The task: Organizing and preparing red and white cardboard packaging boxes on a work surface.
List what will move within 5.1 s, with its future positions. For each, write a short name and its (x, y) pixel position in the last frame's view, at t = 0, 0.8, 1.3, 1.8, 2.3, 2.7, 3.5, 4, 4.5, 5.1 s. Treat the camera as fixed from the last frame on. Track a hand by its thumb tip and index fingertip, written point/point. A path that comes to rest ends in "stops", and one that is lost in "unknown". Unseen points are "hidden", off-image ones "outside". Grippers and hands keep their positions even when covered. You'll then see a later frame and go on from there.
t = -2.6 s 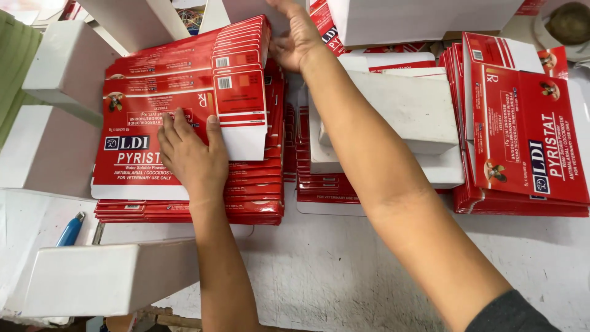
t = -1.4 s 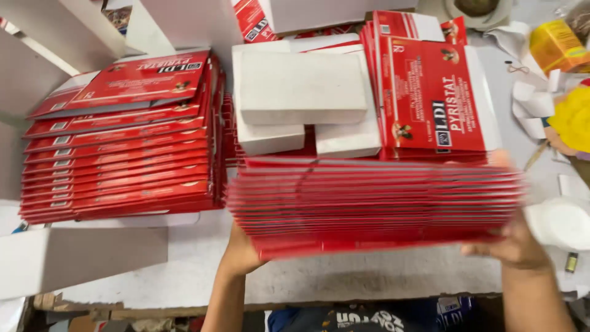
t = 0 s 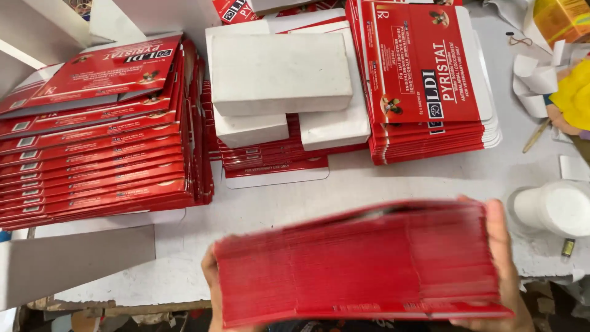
bundle of flat red cartons: (360, 263) (358, 271) (359, 265) (357, 268) (360, 274) (360, 276) (360, 277) (356, 280) (350, 287) (352, 286)
red and white folding carton: hidden (349, 220) (328, 177) (328, 177) (328, 177) (328, 177) hidden hidden hidden hidden
red and white folding carton: hidden hidden hidden (352, 211) (332, 191) (332, 191) hidden hidden hidden hidden
left hand: (265, 299)/(245, 277) (218, 246)/(235, 234) (192, 292)/(228, 233) (198, 290)/(234, 235) (196, 292)/(232, 238) (195, 302)/(227, 237) (203, 238)/(246, 197) (211, 262)/(232, 243) (213, 250)/(221, 251) (227, 279)/(222, 256)
right hand: (462, 328)/(487, 210) (479, 267)/(471, 206) (475, 253)/(464, 204) (471, 262)/(475, 200) (473, 257)/(470, 204) (473, 269)/(482, 202) (458, 203)/(413, 168) (467, 249)/(460, 203) (463, 258)/(473, 213) (485, 254)/(453, 229)

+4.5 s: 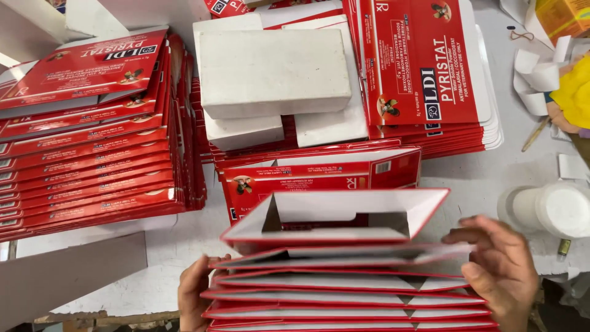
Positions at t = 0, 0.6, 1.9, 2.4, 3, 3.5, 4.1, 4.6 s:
bundle of flat red cartons: (348, 293) (352, 294) (355, 293) (360, 299) (363, 300) (365, 310) (364, 293) (349, 257)
left hand: (206, 254)/(215, 254) (221, 288)/(215, 263) (207, 282)/(216, 286) (210, 273)/(219, 274) (231, 311)/(227, 289) (213, 262)/(227, 264) (215, 283)/(236, 257) (220, 272)/(219, 255)
right hand: (467, 266)/(477, 218) (489, 261)/(454, 232) (547, 228)/(464, 156) (535, 213)/(466, 142) (499, 236)/(472, 221) (472, 218)/(460, 220) (496, 227)/(429, 233) (507, 306)/(484, 221)

